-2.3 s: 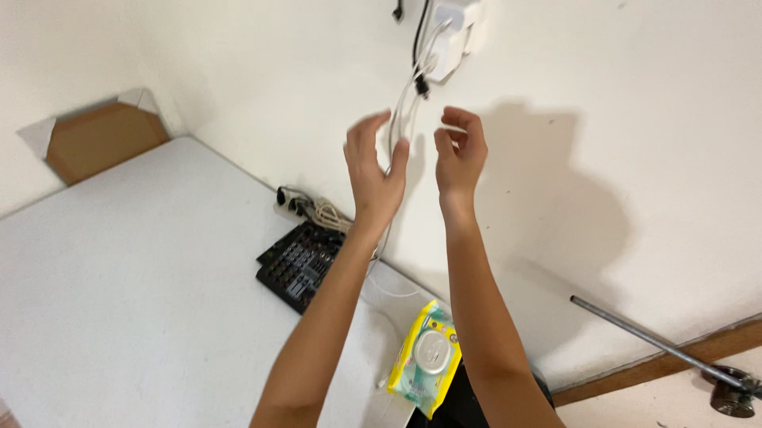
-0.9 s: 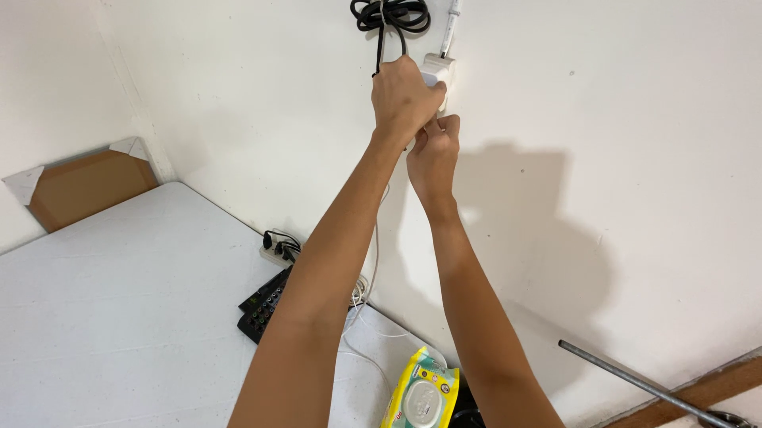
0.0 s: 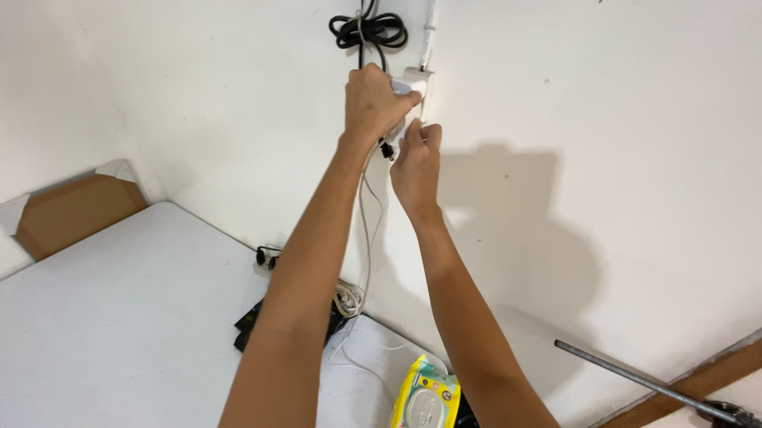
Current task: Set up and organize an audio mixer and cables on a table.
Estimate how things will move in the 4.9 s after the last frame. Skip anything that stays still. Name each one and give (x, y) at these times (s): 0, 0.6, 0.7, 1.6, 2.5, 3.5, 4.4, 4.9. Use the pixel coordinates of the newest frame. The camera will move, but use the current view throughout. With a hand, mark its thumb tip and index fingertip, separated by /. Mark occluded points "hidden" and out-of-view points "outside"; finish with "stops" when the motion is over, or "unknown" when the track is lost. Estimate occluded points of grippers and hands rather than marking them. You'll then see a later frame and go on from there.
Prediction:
white charger with cable: (406, 90) (356, 175) (327, 206) outside outside outside outside outside
left hand: (419, 99)/(396, 107) (354, 186)/(353, 189) (318, 206)/(342, 216) outside outside/(248, 424) outside/(278, 415) outside/(275, 420) outside
right hand: (407, 142)/(413, 121) (406, 203)/(392, 199) (380, 255)/(356, 258) outside outside outside outside outside

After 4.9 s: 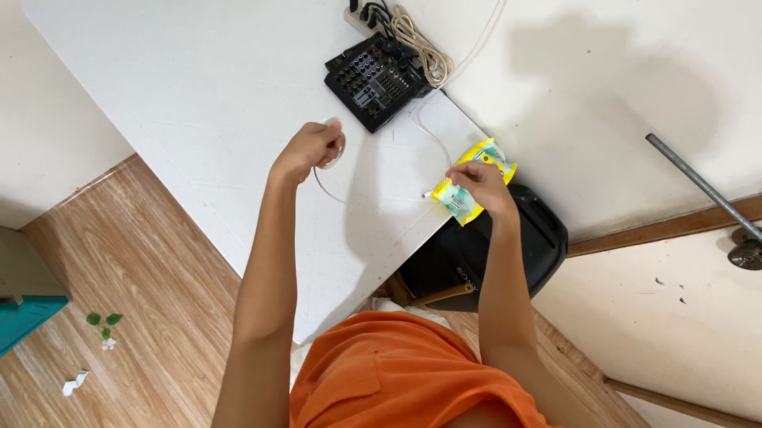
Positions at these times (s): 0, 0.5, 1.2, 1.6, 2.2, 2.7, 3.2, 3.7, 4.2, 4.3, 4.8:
white charger with cable: (333, 147) (371, 143) (385, 152) (395, 146) (394, 143) (388, 152) (398, 148) (388, 147) (398, 152) (388, 146) (398, 156)
left hand: (339, 117)/(339, 146) (360, 118)/(369, 141) (389, 124)/(382, 142) (393, 124)/(391, 121) (389, 129)/(390, 120) (388, 135)/(387, 134) (384, 124)/(386, 120) (380, 120)/(376, 116) (406, 130)/(400, 121) (398, 126)/(394, 122) (394, 129)/(393, 129)
right hand: (449, 179)/(447, 174) (389, 168)/(383, 162) (387, 153)/(386, 132) (402, 134)/(405, 120) (403, 139)/(398, 137) (441, 109)/(422, 110) (375, 192)/(368, 183) (440, 155)/(445, 148) (409, 142)/(403, 132) (405, 138)/(400, 118) (394, 156)/(396, 143)

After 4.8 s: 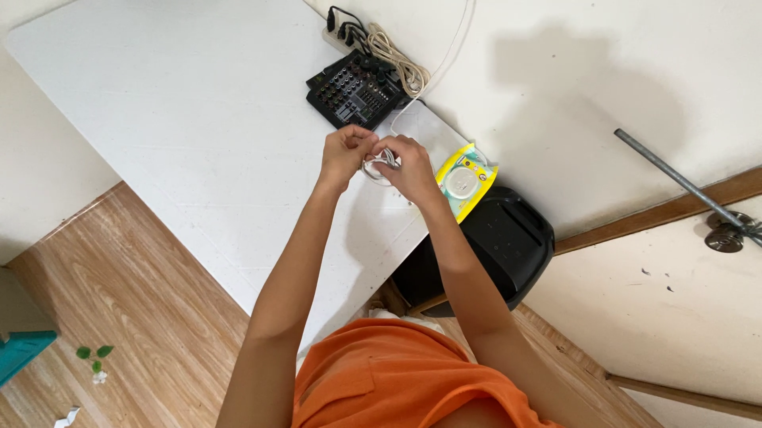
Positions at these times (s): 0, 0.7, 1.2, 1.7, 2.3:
left hand: (376, 138)/(375, 138) (379, 159)/(383, 150) (377, 153)/(386, 169) (358, 151)/(371, 159) (391, 189)/(385, 164)
right hand: (377, 165)/(378, 152) (394, 163)/(396, 160) (388, 162)/(385, 156) (378, 203)/(368, 195) (391, 187)/(389, 174)

